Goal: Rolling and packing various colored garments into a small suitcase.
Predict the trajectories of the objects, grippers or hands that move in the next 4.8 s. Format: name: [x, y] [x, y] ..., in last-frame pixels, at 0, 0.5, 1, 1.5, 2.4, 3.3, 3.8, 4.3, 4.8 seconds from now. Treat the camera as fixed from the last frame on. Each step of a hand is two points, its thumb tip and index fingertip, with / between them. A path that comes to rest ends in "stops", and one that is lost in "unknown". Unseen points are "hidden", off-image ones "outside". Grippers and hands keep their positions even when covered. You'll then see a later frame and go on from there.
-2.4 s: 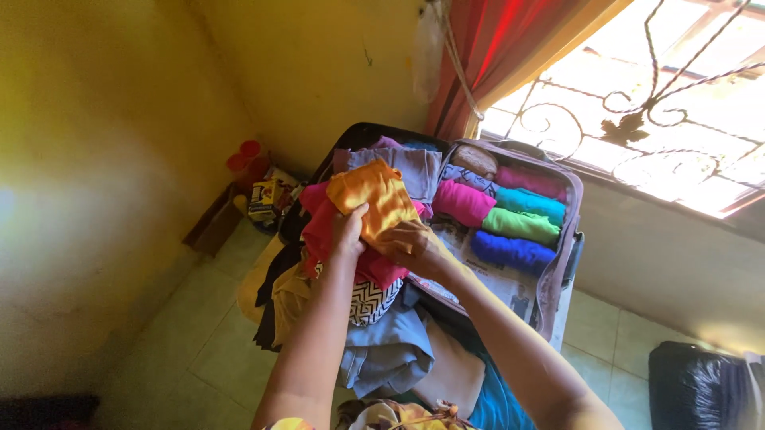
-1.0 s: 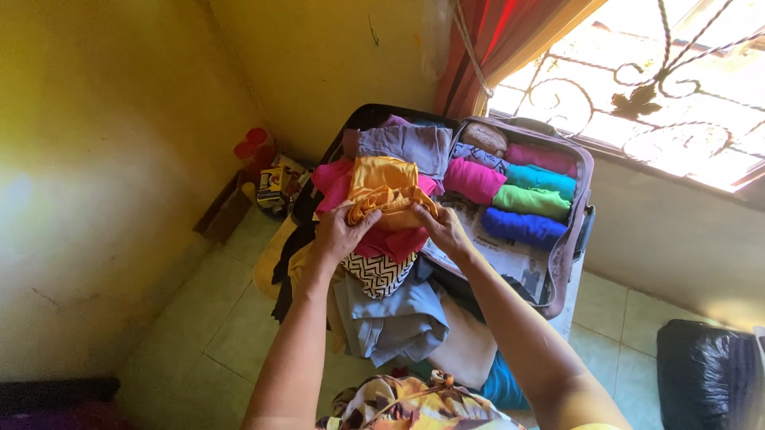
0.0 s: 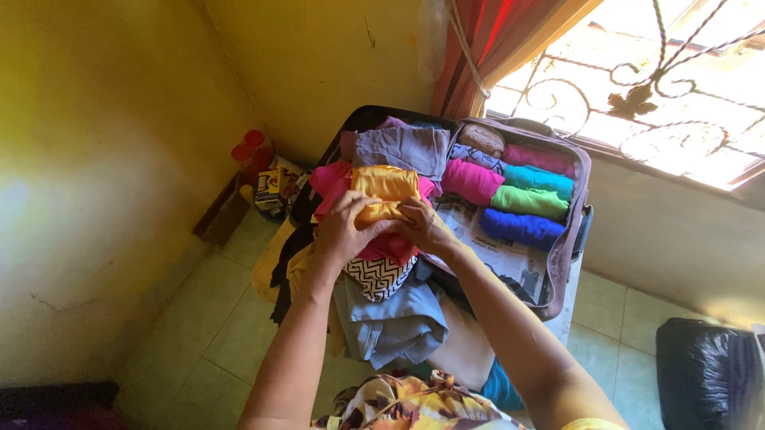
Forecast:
yellow-orange satin garment: [384, 195] [383, 199] [387, 196] [384, 190] [384, 198] [423, 226] [436, 221] [441, 219] [486, 212]
left hand: [387, 219]/[369, 199] [379, 206]/[369, 213] [378, 193]/[366, 162] [372, 191]/[372, 186] [372, 215]/[372, 196] [416, 206]/[408, 193] [418, 198]/[420, 199] [433, 194]/[426, 186] [476, 217]/[464, 207]
right hand: [391, 226]/[395, 220] [385, 238]/[388, 208] [388, 225]/[385, 203] [390, 219]/[390, 191] [388, 217]/[387, 183] [420, 227]/[417, 206] [441, 211]/[432, 194] [445, 214]/[454, 197] [499, 208]/[509, 198]

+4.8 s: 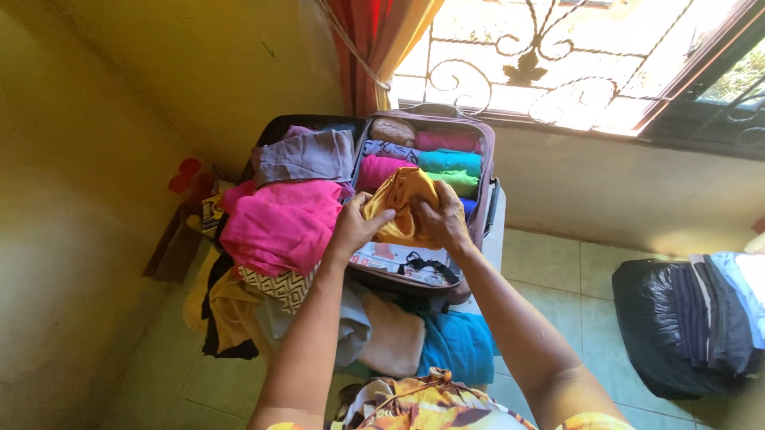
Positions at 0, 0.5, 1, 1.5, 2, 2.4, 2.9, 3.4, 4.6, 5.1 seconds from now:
yellow-orange satin garment: [403, 205] [432, 207] [402, 200] [389, 207] [336, 204] [309, 199] [302, 217] [308, 212] [279, 191] [276, 200]
left hand: [394, 212]/[384, 204] [412, 175]/[410, 166] [395, 199]/[385, 186] [366, 203]/[335, 192] [315, 204]/[317, 190] [276, 203]/[284, 191] [288, 222]/[246, 214] [281, 215]/[226, 201] [279, 219]/[273, 212] [272, 240]/[266, 237]
right hand: [413, 200]/[422, 188] [433, 202]/[425, 188] [415, 191]/[413, 177] [393, 187]/[391, 171] [374, 167]/[362, 162] [335, 168]/[333, 149] [333, 199]/[332, 169] [347, 195]/[351, 177] [324, 183]/[317, 177] [320, 243]/[309, 221]

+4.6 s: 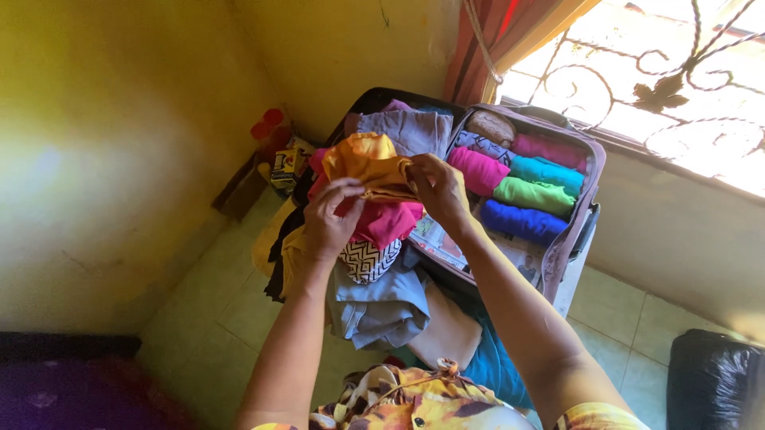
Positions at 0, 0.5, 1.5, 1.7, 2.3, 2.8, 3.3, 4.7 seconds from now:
yellow-orange satin garment: [369, 168] [362, 177] [366, 183] [371, 189] [374, 188] [371, 187] [377, 207] [454, 205]
left hand: [363, 197]/[359, 188] [350, 215]/[345, 210] [364, 216]/[356, 211] [371, 225]/[358, 210] [367, 203]/[356, 201] [358, 209]/[350, 210] [374, 204]/[371, 196] [453, 199]/[440, 200]
right hand: [414, 172]/[409, 163] [393, 230]/[388, 205] [378, 222]/[373, 208] [385, 219]/[383, 208] [379, 229]/[374, 198] [378, 204]/[378, 191] [384, 200]/[377, 199] [466, 222]/[467, 197]

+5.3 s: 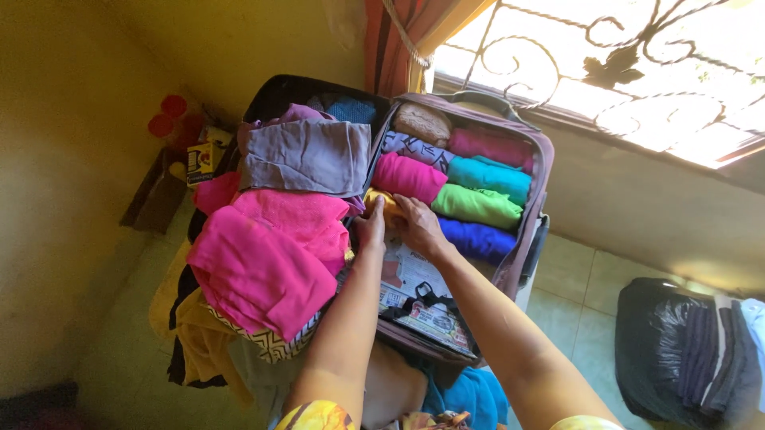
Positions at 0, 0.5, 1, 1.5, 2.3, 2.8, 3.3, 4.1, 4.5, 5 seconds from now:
yellow-orange satin garment: [384, 204] [379, 196] [386, 196] [382, 203] [376, 212] [381, 234] stops
grey garment: [305, 156] [305, 156] [305, 156] [305, 156] [286, 155] [286, 128] [373, 250] [343, 369] [294, 301] [282, 263]
left hand: [382, 196]/[364, 210] [391, 218]/[381, 199] [396, 206]/[387, 191] [392, 216]/[383, 192] [324, 177]/[310, 161] [257, 129]/[236, 115] [323, 225]/[360, 217] [353, 314]/[342, 285] [262, 253]/[264, 235] [231, 229]/[216, 208]
right hand: [395, 220]/[395, 193] [391, 219]/[392, 188] [402, 218]/[404, 204] [399, 227]/[401, 206] [393, 231]/[393, 208] [354, 197]/[367, 165] [399, 214]/[394, 199] [363, 309]/[344, 289] [356, 251]/[343, 236] [359, 243]/[369, 218]

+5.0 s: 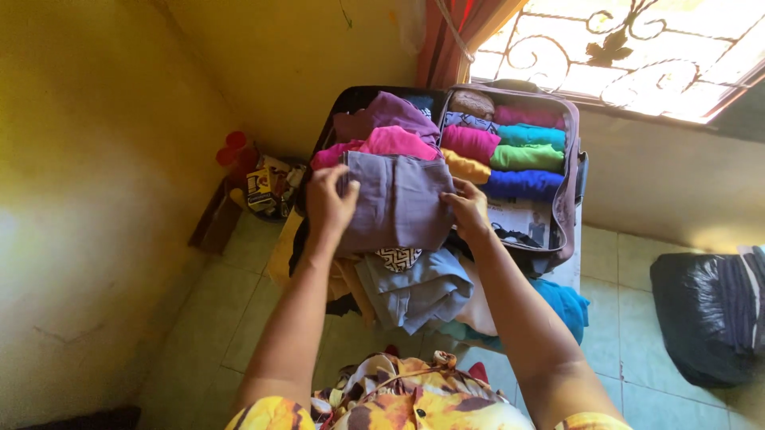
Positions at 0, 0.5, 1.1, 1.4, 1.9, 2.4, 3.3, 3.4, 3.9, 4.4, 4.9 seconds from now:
grey garment: [396, 201] [386, 203] [400, 195] [399, 203] [392, 203] [389, 196] [389, 179] [391, 176] [405, 111] [395, 186] [393, 184]
left hand: [355, 180]/[342, 167] [398, 197]/[392, 187] [412, 209]/[411, 197] [375, 185]/[374, 181] [368, 194]/[355, 196] [367, 168]/[363, 163] [377, 197]/[362, 152] [378, 197]/[376, 163] [384, 115]/[371, 103] [383, 212]/[384, 202] [386, 204]/[379, 197]
right hand: [441, 193]/[444, 177] [434, 193]/[444, 174] [453, 175]/[465, 147] [420, 159]/[422, 133] [418, 180]/[428, 158] [413, 178]/[417, 151] [393, 180]/[391, 154] [393, 163]/[396, 146] [431, 111]/[437, 84] [408, 222]/[400, 181] [414, 194]/[418, 195]

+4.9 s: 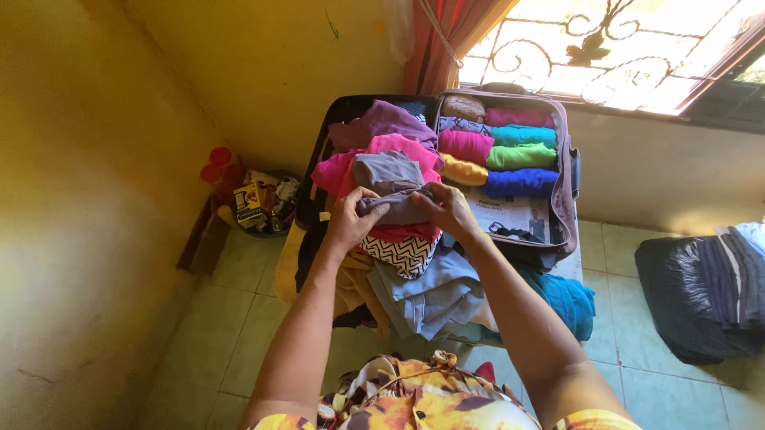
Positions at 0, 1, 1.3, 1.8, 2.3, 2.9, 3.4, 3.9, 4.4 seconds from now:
grey garment: [390, 188] [388, 199] [382, 194] [377, 179] [398, 160] [470, 165] [469, 187] [433, 175] [425, 177]
left hand: [388, 208]/[380, 202] [395, 215]/[378, 202] [381, 197]/[371, 197] [375, 198]/[375, 205] [394, 165]/[374, 147] [470, 164]/[452, 137] [460, 181]/[444, 174] [428, 180]/[412, 180] [438, 195]/[414, 181]
right hand: [414, 197]/[417, 197] [404, 214]/[407, 203] [392, 219]/[384, 189] [389, 194]/[391, 170] [405, 181]/[410, 148] [480, 179]/[481, 157] [475, 191]/[473, 174] [443, 186]/[446, 166] [436, 187]/[437, 174]

